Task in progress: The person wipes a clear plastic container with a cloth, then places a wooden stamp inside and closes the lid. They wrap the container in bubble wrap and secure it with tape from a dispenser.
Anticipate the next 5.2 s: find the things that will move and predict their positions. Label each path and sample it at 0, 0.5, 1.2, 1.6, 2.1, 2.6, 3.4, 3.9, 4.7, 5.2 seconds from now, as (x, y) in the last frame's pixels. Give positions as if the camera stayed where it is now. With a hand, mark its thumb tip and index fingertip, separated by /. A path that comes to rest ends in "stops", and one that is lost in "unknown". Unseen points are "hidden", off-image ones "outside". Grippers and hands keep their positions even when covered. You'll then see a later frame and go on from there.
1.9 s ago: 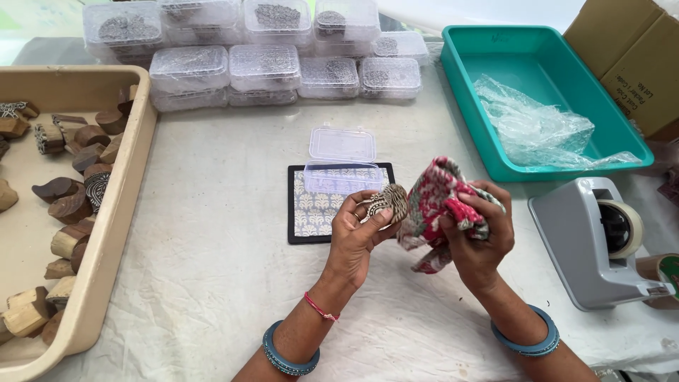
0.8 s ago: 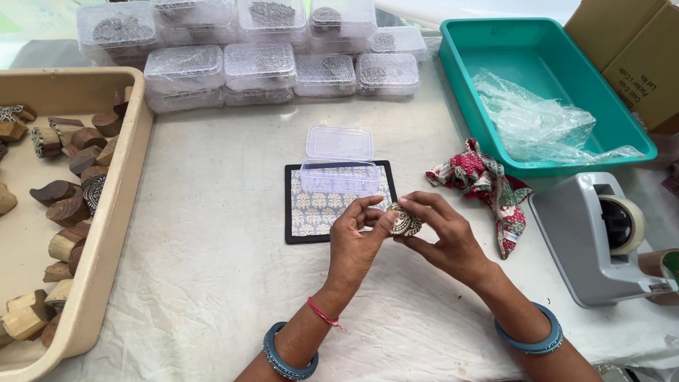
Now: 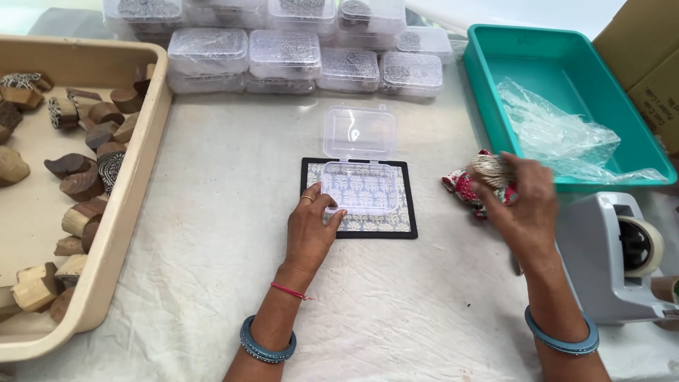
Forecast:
carved paisley wooden stamp: (489, 171) (358, 183) (354, 182) (355, 184) (356, 182) (363, 187) (360, 182) stops
right hand: (471, 187)/(502, 155) (358, 198)/(360, 170) (360, 202)/(360, 165) (389, 176)/(385, 158) (364, 201)/(374, 173) (386, 189)/(369, 162) (376, 200)/(373, 173) (373, 202)/(371, 173) (365, 205)/(374, 179) (365, 198)/(369, 169)

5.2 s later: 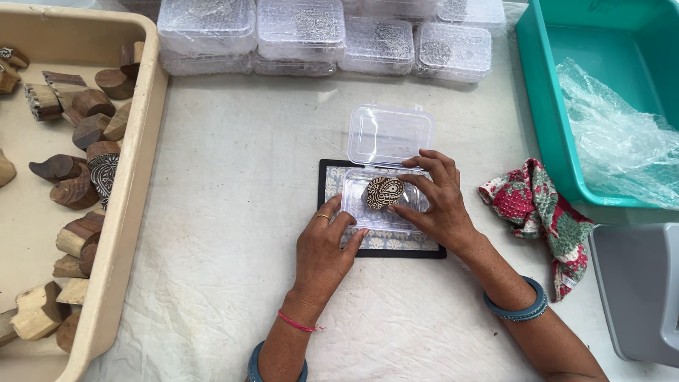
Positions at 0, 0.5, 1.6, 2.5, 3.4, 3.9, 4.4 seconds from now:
carved paisley wooden stamp: (384, 193) (386, 190) (386, 193) (384, 194) (383, 195) (377, 195) (372, 203)
left hand: (365, 233)/(353, 225) (365, 233)/(353, 225) (366, 233)/(352, 225) (363, 231)/(352, 214) (366, 231)/(346, 194) stops
right hand: (391, 212)/(398, 180) (388, 213)/(402, 186) (401, 212)/(406, 191) (448, 153)/(451, 126) (413, 206)/(364, 194) (408, 190)/(367, 178) (393, 227)/(392, 189)

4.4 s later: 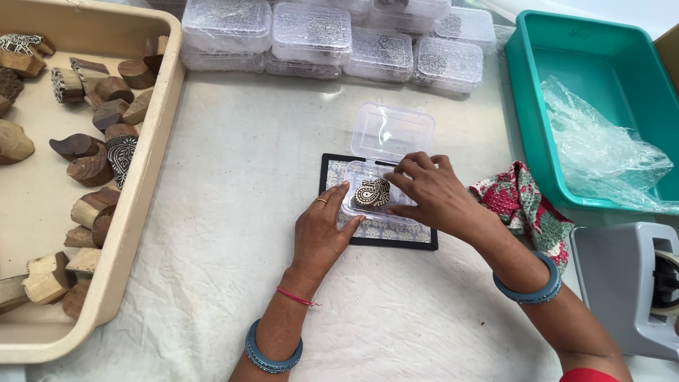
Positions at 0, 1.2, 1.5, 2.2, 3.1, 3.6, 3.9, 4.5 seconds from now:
carved paisley wooden stamp: (371, 194) (384, 186) stops
left hand: (363, 219)/(348, 184) (365, 219)/(348, 183) (363, 218)/(339, 172) (374, 223)/(370, 193) (369, 234)/(364, 164) (364, 227)/(358, 165) (363, 229)/(357, 168) (363, 235)/(350, 157)
right hand: (391, 216)/(391, 182) (452, 129)/(445, 120) (456, 159)/(437, 165) (406, 229)/(418, 171) (398, 238)/(412, 172) (398, 233)/(412, 172) (397, 231)/(411, 173) (398, 230)/(414, 163)

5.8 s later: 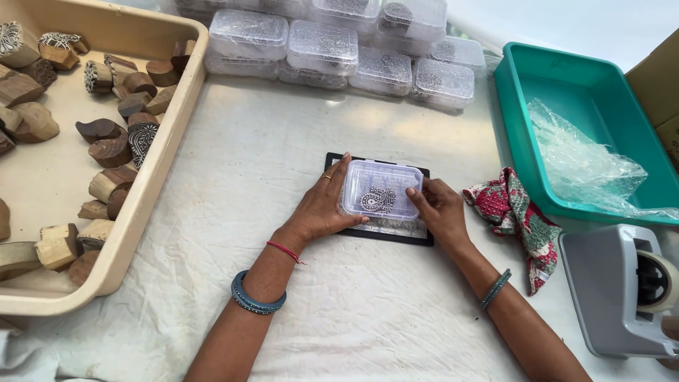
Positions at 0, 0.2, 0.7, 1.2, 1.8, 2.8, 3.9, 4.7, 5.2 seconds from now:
clear plastic hinged container: (382, 190) (380, 190) (380, 191) (371, 192) (397, 191) (392, 196) stops
clear bubble wrap sheet: (581, 161) (581, 161) (581, 161) (581, 161) (581, 161) (509, 177) (316, 147) (257, 183) (305, 199)
smaller clear plastic wrap piece: hidden hidden hidden hidden hidden hidden (419, 155) (631, 126) (592, 166)
left hand: (368, 227)/(347, 154) (369, 226)/(345, 154) (371, 226)/(342, 156) (362, 218)/(348, 165) (386, 228)/(384, 190) (439, 153)/(460, 142) (274, 99)/(296, 96) (198, 145)/(227, 131) (261, 148)/(296, 138)
right hand: (409, 191)/(413, 183) (406, 189)/(411, 188) (405, 190)/(413, 180) (361, 210)/(364, 173) (620, 146)/(663, 138) (456, 224)/(502, 173) (408, 187)/(424, 135) (631, 142)/(659, 130) (414, 195)/(425, 141)

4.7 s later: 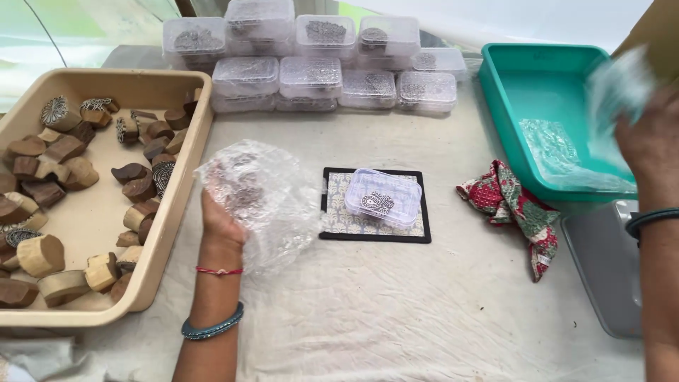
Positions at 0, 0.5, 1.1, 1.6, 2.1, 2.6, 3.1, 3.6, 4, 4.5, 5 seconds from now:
clear bubble wrap sheet: (263, 199) (305, 208) (363, 189) (365, 192) (368, 196) (383, 200) (387, 192) (383, 195) (384, 196) (379, 198) (378, 199)
smaller clear plastic wrap piece: (619, 101) (573, 141) stops
left hand: (208, 171)/(232, 156) (259, 165)/(287, 153) (275, 184)/(280, 186) (316, 196)/(267, 186) (319, 223)/(310, 181) (325, 214)/(306, 180) (361, 231)/(302, 200) (330, 252)/(320, 226) (316, 241)/(308, 222) (314, 234)/(323, 221) (329, 236)/(329, 246)
right hand: (623, 116)/(649, 101) (399, 190)/(402, 141) (439, 140)/(433, 149) (404, 179)/(428, 142) (425, 164)/(427, 167) (405, 200)/(397, 182) (357, 214)/(355, 181) (356, 215)/(354, 185) (357, 214)/(354, 185) (342, 248)/(344, 237) (360, 220)/(363, 223)

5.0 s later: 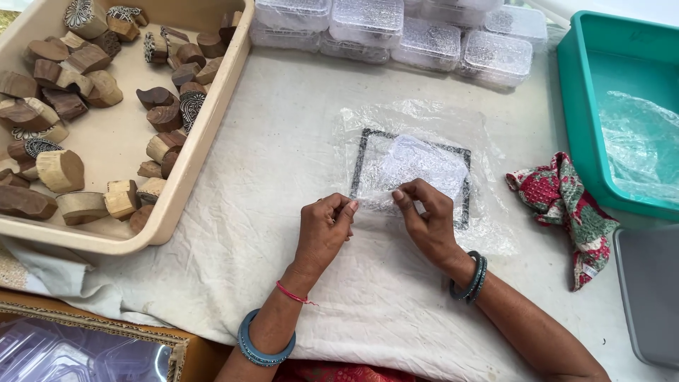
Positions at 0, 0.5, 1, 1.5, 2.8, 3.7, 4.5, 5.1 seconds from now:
clear bubble wrap sheet: (419, 174) (419, 174) (420, 175) (431, 173) (442, 171) (407, 192) (424, 192) (407, 190)
left hand: (357, 203)/(355, 214) (373, 220)/(363, 211) (371, 221)/(357, 228) (370, 210)/(378, 192) (373, 130)/(371, 136) (344, 172)/(340, 140) (401, 217)/(416, 149) (367, 211)/(366, 133)
right hand: (394, 193)/(396, 196) (379, 208)/(377, 198) (382, 207)/(381, 202) (385, 232)/(389, 171) (514, 156)/(514, 139) (412, 195)/(425, 149) (461, 216)/(482, 155) (415, 213)/(434, 150)

